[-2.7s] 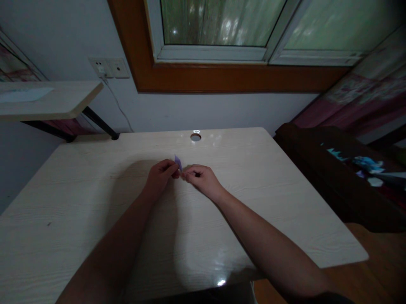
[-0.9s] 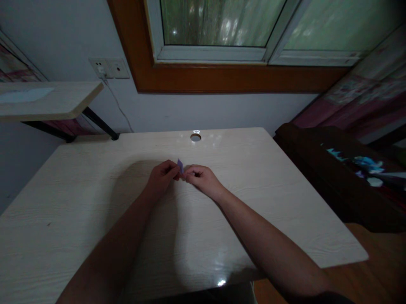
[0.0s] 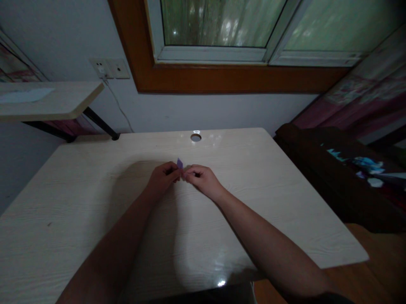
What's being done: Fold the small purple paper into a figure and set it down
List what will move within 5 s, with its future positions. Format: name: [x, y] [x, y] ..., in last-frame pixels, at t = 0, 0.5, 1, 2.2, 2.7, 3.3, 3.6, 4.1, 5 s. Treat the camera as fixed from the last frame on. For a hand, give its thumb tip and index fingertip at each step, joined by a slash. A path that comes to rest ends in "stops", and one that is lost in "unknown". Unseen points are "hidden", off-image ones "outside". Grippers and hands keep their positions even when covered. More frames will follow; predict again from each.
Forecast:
small purple folded paper: [180, 166] [179, 167] [180, 167] [188, 170] [184, 168] stops
left hand: [182, 171]/[179, 175] [181, 170]/[180, 176] [179, 167]/[180, 176] [183, 170]/[184, 169] [184, 170]/[182, 169] [183, 172]/[181, 174] [179, 168]/[178, 171] [177, 167]/[176, 168] [181, 169]/[180, 171]
right hand: [183, 175]/[184, 178] [184, 177]/[184, 179] [185, 176]/[184, 178] [193, 171]/[193, 175] [190, 166]/[189, 166] [186, 172]/[187, 173] [189, 171]/[188, 171] [191, 166]/[190, 168] [189, 167]/[188, 171]

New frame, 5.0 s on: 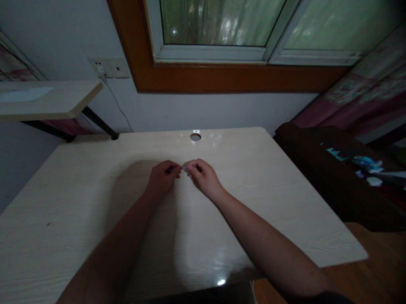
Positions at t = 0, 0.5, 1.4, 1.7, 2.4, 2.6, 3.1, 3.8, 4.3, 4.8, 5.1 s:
left hand: [181, 169]/[180, 170] [181, 168]/[180, 171] [173, 159]/[174, 161] [174, 161]/[173, 160] [179, 166]/[175, 163] [179, 167]/[175, 163] [182, 170]/[178, 166] [183, 171]/[180, 170] stops
right hand: [188, 167]/[188, 170] [187, 167]/[185, 169] [194, 161]/[193, 162] [189, 167]/[189, 166] [184, 173]/[186, 171] [185, 171]/[186, 169] [186, 170]/[187, 166] [187, 171]/[189, 169] stops

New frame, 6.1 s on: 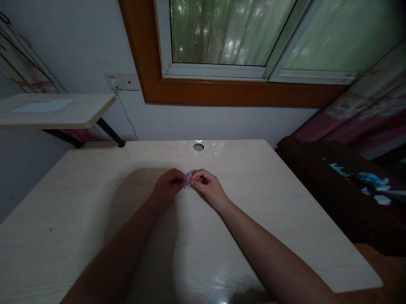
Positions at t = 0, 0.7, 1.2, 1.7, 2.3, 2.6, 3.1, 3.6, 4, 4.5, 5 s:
left hand: [187, 183]/[186, 182] [187, 181]/[182, 179] [186, 180]/[179, 175] [186, 179]/[177, 175] [187, 179]/[183, 177] [187, 179]/[185, 179] [187, 180]/[185, 179] [186, 179]/[185, 180] [187, 181]/[186, 180] [187, 181]/[184, 178] [189, 184]/[187, 176]

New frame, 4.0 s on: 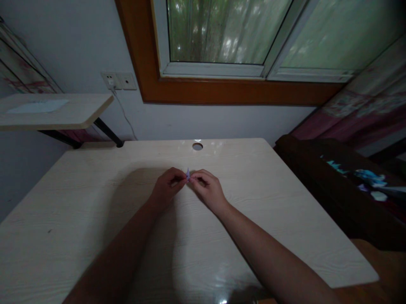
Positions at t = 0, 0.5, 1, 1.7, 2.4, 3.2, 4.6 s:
left hand: [187, 181]/[185, 180] [186, 180]/[184, 178] [188, 183]/[186, 176] [185, 177]/[183, 178] [186, 180]/[184, 184] stops

